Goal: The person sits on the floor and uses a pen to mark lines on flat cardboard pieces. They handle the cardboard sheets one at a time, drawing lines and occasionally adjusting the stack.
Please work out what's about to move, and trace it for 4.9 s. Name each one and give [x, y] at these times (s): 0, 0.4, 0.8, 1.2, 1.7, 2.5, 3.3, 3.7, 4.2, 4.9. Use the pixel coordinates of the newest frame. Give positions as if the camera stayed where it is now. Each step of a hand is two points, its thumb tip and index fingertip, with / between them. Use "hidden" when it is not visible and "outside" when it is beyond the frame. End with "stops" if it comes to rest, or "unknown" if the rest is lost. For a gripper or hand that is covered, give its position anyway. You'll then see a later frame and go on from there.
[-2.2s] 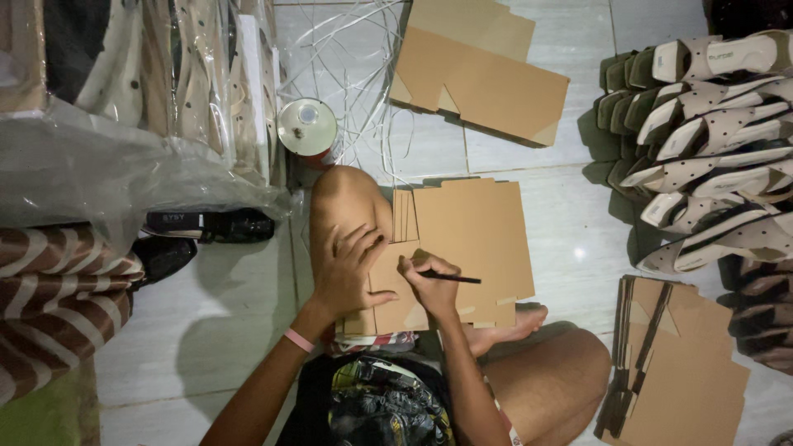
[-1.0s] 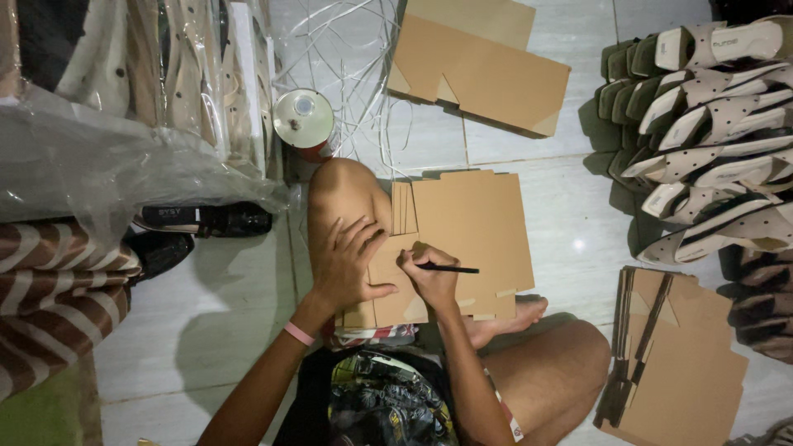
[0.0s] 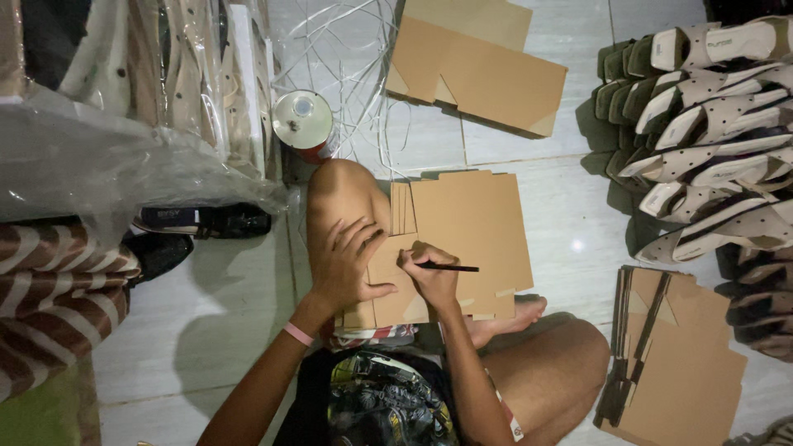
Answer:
black pen: [449, 268] [451, 266] [451, 265] [468, 274] [427, 271] [428, 265] [426, 276] stops
flat cardboard box blank: [467, 240] [468, 241] [469, 242] [492, 236] [486, 235] stops
left hand: [396, 288]/[383, 233] [396, 289]/[383, 234] [372, 290]/[383, 229] [399, 283]/[384, 230] [349, 242]/[349, 232] stops
right hand: [404, 253]/[418, 266] [406, 253]/[419, 266] [409, 251]/[423, 266] [437, 249]/[444, 251] [382, 248]/[395, 263] [384, 248]/[397, 263] [383, 255]/[395, 270] stops

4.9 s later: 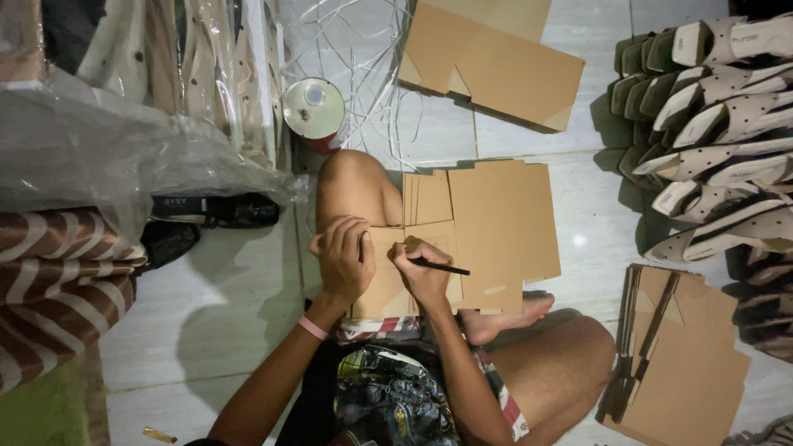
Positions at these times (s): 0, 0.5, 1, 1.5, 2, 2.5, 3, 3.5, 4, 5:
black pen: [440, 266] [442, 265] [441, 263] [452, 261] [500, 274] [539, 288] [466, 273] [447, 255] [440, 255] [441, 258]
flat cardboard box blank: [501, 228] [501, 228] [501, 228] [501, 228] [509, 224] [531, 211] [571, 207] stops
flat cardboard box blank: [387, 275] [386, 276] [386, 275] [382, 272] [401, 285] [420, 263] [494, 209] stops
flat cardboard box blank: hidden hidden hidden hidden hidden hidden [406, 263] [390, 269] stops
left hand: [365, 234]/[365, 225] [366, 233]/[365, 224] [366, 234]/[365, 224] [370, 236]/[361, 220] [388, 256]/[380, 238] [399, 237]/[399, 216] [388, 255]/[366, 228] [359, 249]/[352, 224] [379, 248]/[356, 217] [392, 261]/[360, 222]
right hand: [397, 245]/[409, 263] [397, 247]/[408, 261] [397, 246]/[409, 262] [410, 244]/[420, 258] [475, 246]/[478, 261] [520, 257]/[521, 260] [422, 253]/[431, 259] [403, 238]/[413, 252] stops

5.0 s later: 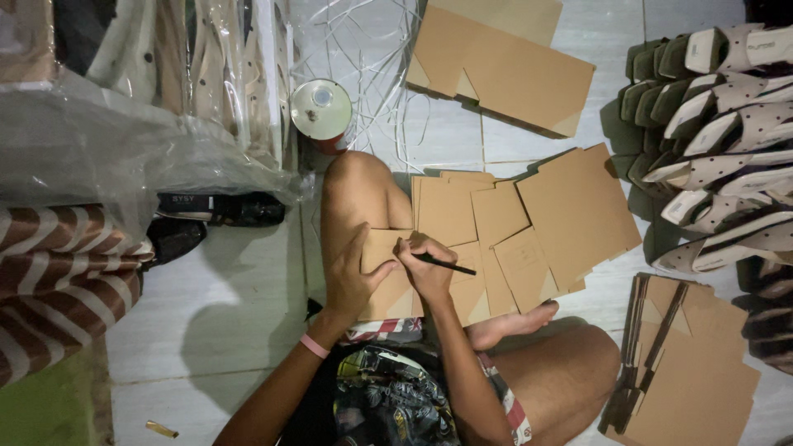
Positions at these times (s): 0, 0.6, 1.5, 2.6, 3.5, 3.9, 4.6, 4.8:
black pen: [445, 264] [443, 269] [444, 266] [449, 265] [449, 260] [483, 296] [421, 336] [422, 368]
flat cardboard box blank: [392, 278] [393, 271] [392, 270] [395, 271] [394, 274] [403, 269] [415, 255] [421, 258]
left hand: [395, 265]/[365, 226] [402, 279]/[364, 226] [403, 280]/[364, 225] [404, 279]/[365, 225] [366, 247]/[369, 225] [375, 240]/[369, 226] [376, 227]/[377, 222] [358, 213]/[353, 208]
right hand: [402, 242]/[413, 257] [399, 249]/[410, 262] [399, 247]/[411, 262] [403, 249]/[416, 263] [408, 245]/[421, 259] [432, 275]/[440, 287] [376, 341]/[377, 329] [367, 346]/[366, 331]

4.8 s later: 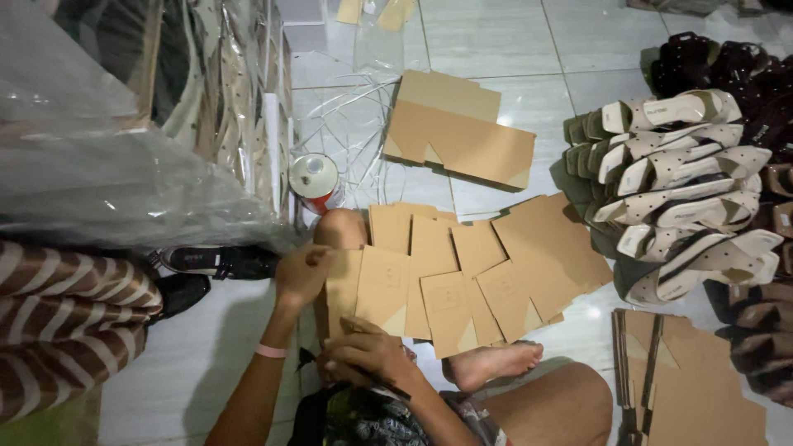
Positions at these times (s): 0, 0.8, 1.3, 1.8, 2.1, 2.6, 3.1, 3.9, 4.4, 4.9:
black pen: [389, 388] [388, 364] [436, 324] [474, 293] [519, 314] [496, 302] [469, 309] [433, 293] stops
flat cardboard box blank: [384, 287] [406, 287] [409, 320] hidden hidden hidden hidden hidden hidden hidden
flat cardboard box blank: [343, 285] [373, 241] [417, 222] [425, 280] [443, 288] [434, 286] [456, 274] [454, 269] stops
left hand: [330, 256]/[327, 254] [301, 266]/[296, 242] [287, 278]/[279, 241] [353, 297]/[330, 269] [377, 310]/[343, 268] [361, 294]/[341, 267] [364, 277]/[363, 264] [370, 268]/[366, 258] stops
right hand: [338, 370]/[335, 354] [395, 350]/[384, 325] [478, 290]/[485, 271] [478, 289]/[492, 288] [517, 298]/[517, 287] [506, 290]/[511, 281] [435, 291]/[429, 294] [394, 277]/[402, 290] stops

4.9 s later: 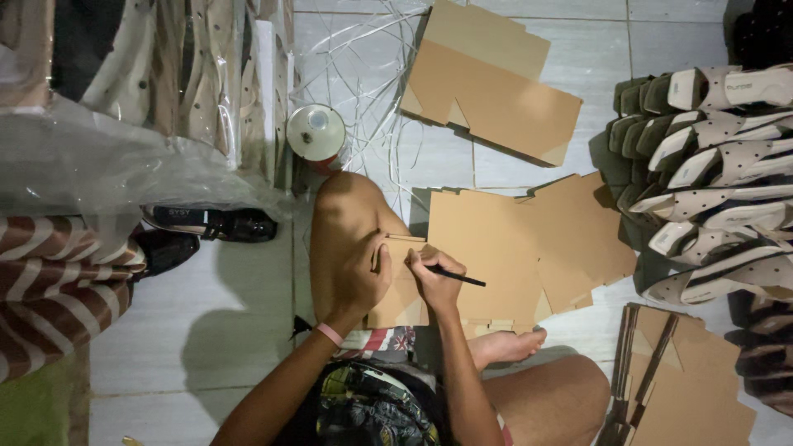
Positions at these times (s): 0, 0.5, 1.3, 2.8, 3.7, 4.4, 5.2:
black pen: [455, 275] [453, 280] [448, 279] [452, 276] [519, 309] [464, 285] [464, 284]
flat cardboard box blank: [478, 254] [478, 253] [475, 255] [478, 256] [488, 264] [532, 266] [532, 266]
left hand: [385, 246]/[384, 231] [382, 246]/[380, 231] [382, 246]/[380, 230] [385, 247]/[384, 232] [392, 262]/[388, 233] [406, 266]/[402, 250] [412, 264]/[398, 257]
right hand: [413, 251]/[420, 264] [411, 259]/[419, 272] [405, 260]/[416, 272] [412, 260]/[423, 273] [494, 281]/[497, 294] [431, 264]/[438, 279] [426, 266]/[436, 281]

